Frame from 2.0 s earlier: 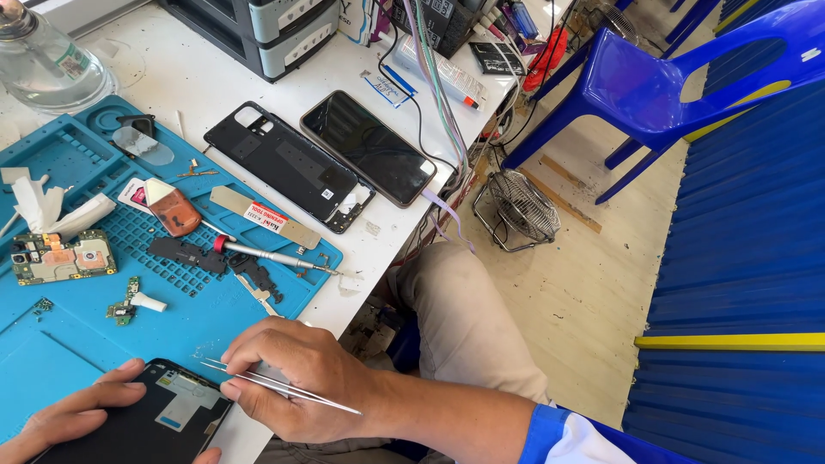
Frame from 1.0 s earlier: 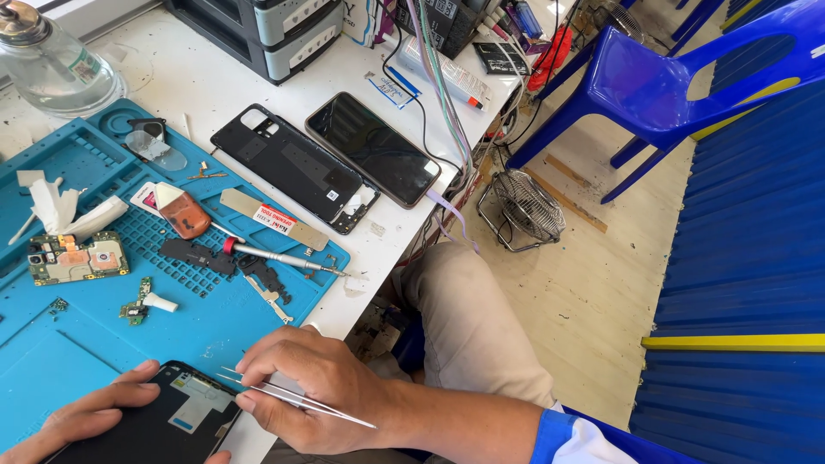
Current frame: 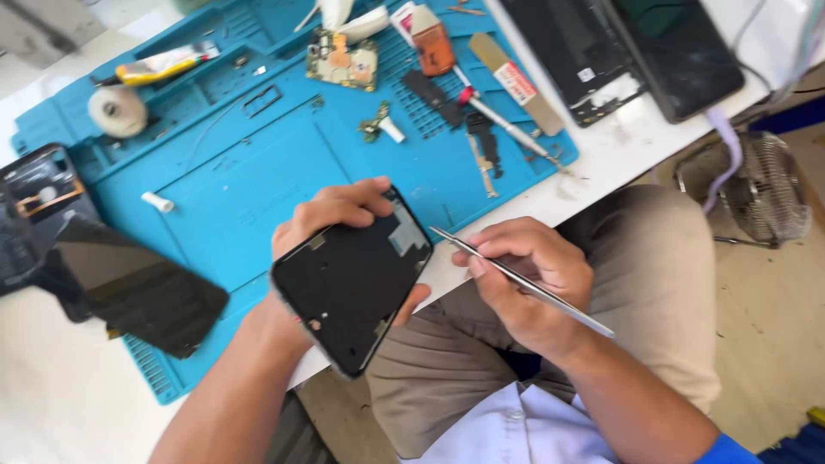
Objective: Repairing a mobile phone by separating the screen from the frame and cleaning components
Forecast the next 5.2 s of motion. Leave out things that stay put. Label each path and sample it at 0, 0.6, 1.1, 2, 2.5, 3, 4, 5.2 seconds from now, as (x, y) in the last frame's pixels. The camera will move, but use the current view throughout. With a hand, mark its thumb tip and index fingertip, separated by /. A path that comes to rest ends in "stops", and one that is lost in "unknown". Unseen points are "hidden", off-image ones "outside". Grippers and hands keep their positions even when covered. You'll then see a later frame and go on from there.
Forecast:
metal tweezers: (523, 282) (510, 280) (503, 288) (478, 284) (485, 283) (478, 273) stops
left hand: (427, 300)/(367, 221) (430, 311)/(369, 222) (426, 304)/(365, 218) (424, 291)/(360, 209) stops
right hand: (475, 259)/(480, 256) (464, 256)/(469, 258) (456, 261)/(463, 256) (442, 256)/(451, 258) (447, 257)/(453, 253) (436, 242)/(444, 246) stops

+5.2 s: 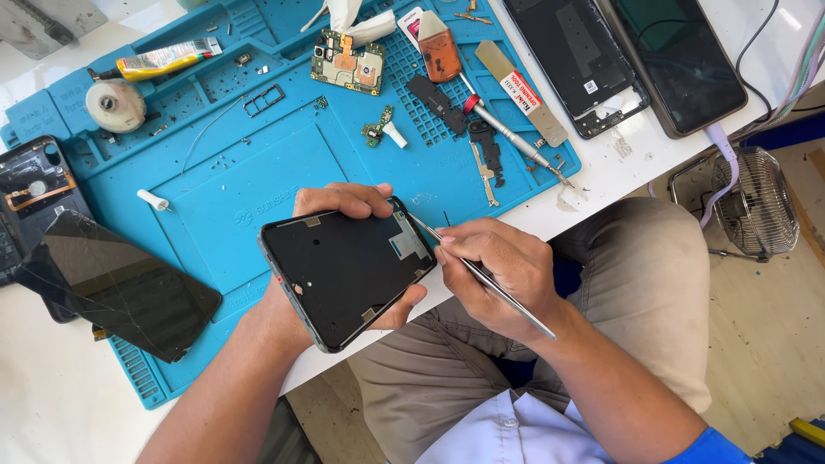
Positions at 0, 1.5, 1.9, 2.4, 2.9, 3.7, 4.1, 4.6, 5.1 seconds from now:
black phone frame: (347, 272) (347, 275) (300, 248) (296, 248) (300, 263) (351, 274) (328, 266) (321, 253) (328, 253)
metal tweezers: (482, 276) (473, 262) (577, 275) (619, 318) (608, 312) (489, 265) (564, 264) (528, 298) (505, 322)
left hand: (420, 299)/(365, 209) (420, 306)/(370, 215) (351, 313)/(344, 192) (325, 302)/(348, 187) (323, 311)/(369, 202) (268, 203)/(301, 142) (248, 170)/(287, 175) (252, 173)/(278, 180) (255, 180)/(264, 162)
right hand: (442, 248)/(447, 250) (435, 240)/(441, 233) (524, 259)/(494, 237) (535, 315)/(489, 312) (508, 309)/(486, 303) (446, 300)/(439, 299) (559, 251)/(488, 263) (465, 292)/(462, 274) (440, 299)/(445, 296)

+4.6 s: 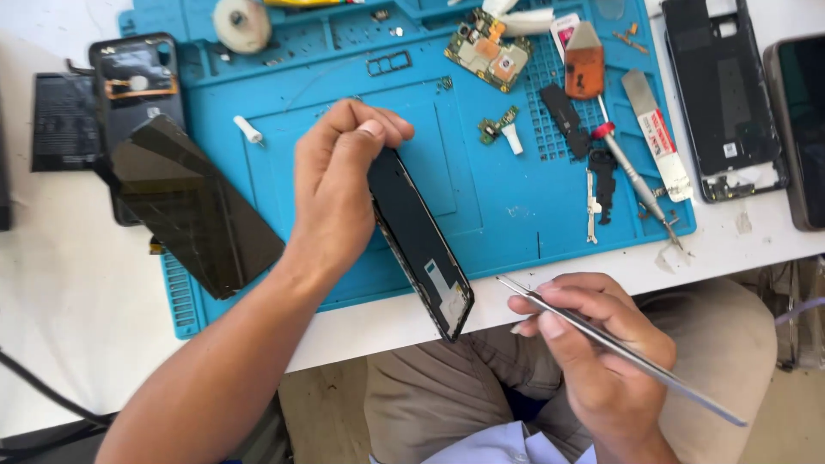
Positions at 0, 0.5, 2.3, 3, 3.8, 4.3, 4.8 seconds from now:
black phone frame: (412, 235) (419, 237) (423, 239) (417, 237) (418, 250) (415, 260) (415, 268)
metal tweezers: (619, 349) (591, 368) (568, 350) (589, 330) (663, 354) (687, 378) (663, 382)
left hand: (372, 131)/(394, 146) (370, 138)/(390, 123) (379, 133)/(402, 155) (381, 141)/(398, 151) (384, 157)/(407, 165) (383, 174)/(406, 179) (385, 174)/(394, 186)
right hand: (546, 321)/(546, 300) (519, 320)/(524, 318) (511, 301)/(520, 297) (526, 287)/(541, 278) (606, 333)/(600, 317) (636, 366)/(593, 356) (639, 378)/(582, 353)

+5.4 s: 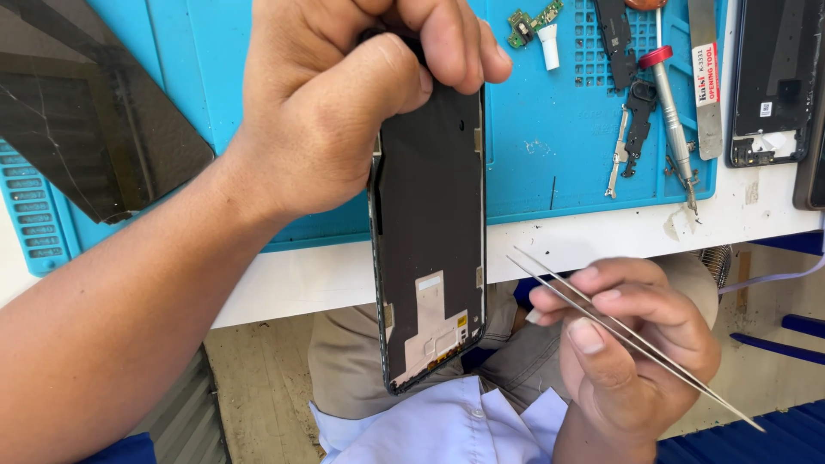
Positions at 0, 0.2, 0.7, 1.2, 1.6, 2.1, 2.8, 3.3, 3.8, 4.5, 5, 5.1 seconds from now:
black phone frame: (429, 213) (434, 224) (439, 233) (440, 233) (442, 237) (444, 236) (449, 238) (451, 241) (452, 244) stops
metal tweezers: (634, 339) (633, 351) (576, 298) (572, 293) (561, 300) (552, 290) (537, 292) (552, 290) (543, 278) (563, 270) (556, 267) (554, 264)
left hand: (416, 80)/(449, 79) (423, 97)/(462, 89) (432, 110)/(480, 115) (433, 116)/(476, 127) (427, 117)/(478, 119) (426, 117)/(479, 120) (428, 119)/(482, 121) (427, 116)/(480, 119) (432, 119)/(486, 117) (431, 113)/(485, 115) (429, 114)/(489, 107) (427, 113)/(490, 94)
right hand: (584, 325)/(603, 302) (574, 314)/(598, 304) (525, 251)/(548, 242) (522, 246)/(541, 237) (513, 238)/(530, 250) (508, 230)/(523, 242) (496, 226)/(509, 239) (508, 233)/(521, 239) (494, 215)/(506, 225) (509, 214)/(517, 213) (504, 208)/(510, 207) (501, 207)/(507, 206)

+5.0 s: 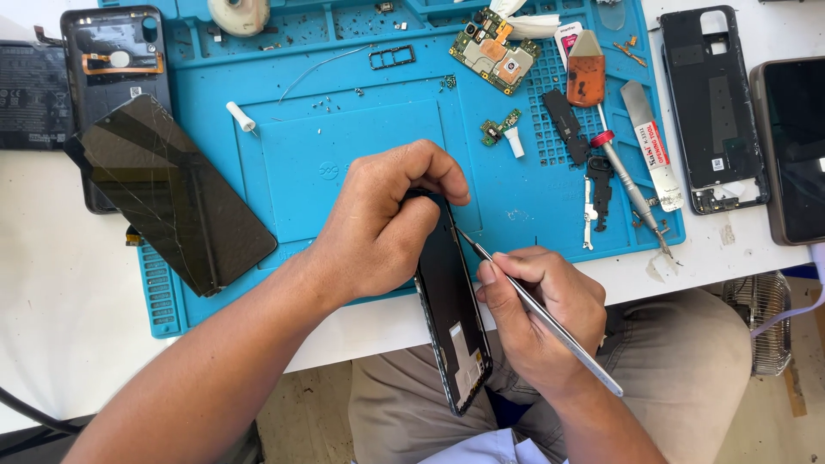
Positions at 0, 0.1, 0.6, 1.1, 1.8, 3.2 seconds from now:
black phone frame: (449, 300) (449, 299) (448, 300) (445, 298) (413, 337) (421, 259)
metal tweezers: (539, 312) (537, 310) (524, 308) (557, 305) (566, 265) (594, 298)
left hand: (419, 206)/(462, 197) (418, 206)/(461, 189) (419, 199)/(458, 168) (416, 204)/(461, 162) (446, 248)/(493, 171) (473, 332)/(467, 163)
right hand: (490, 267)/(496, 266) (487, 266)/(494, 264) (480, 263)/(488, 259) (516, 270)/(521, 256) (482, 261)/(493, 282) (523, 287)/(516, 301)

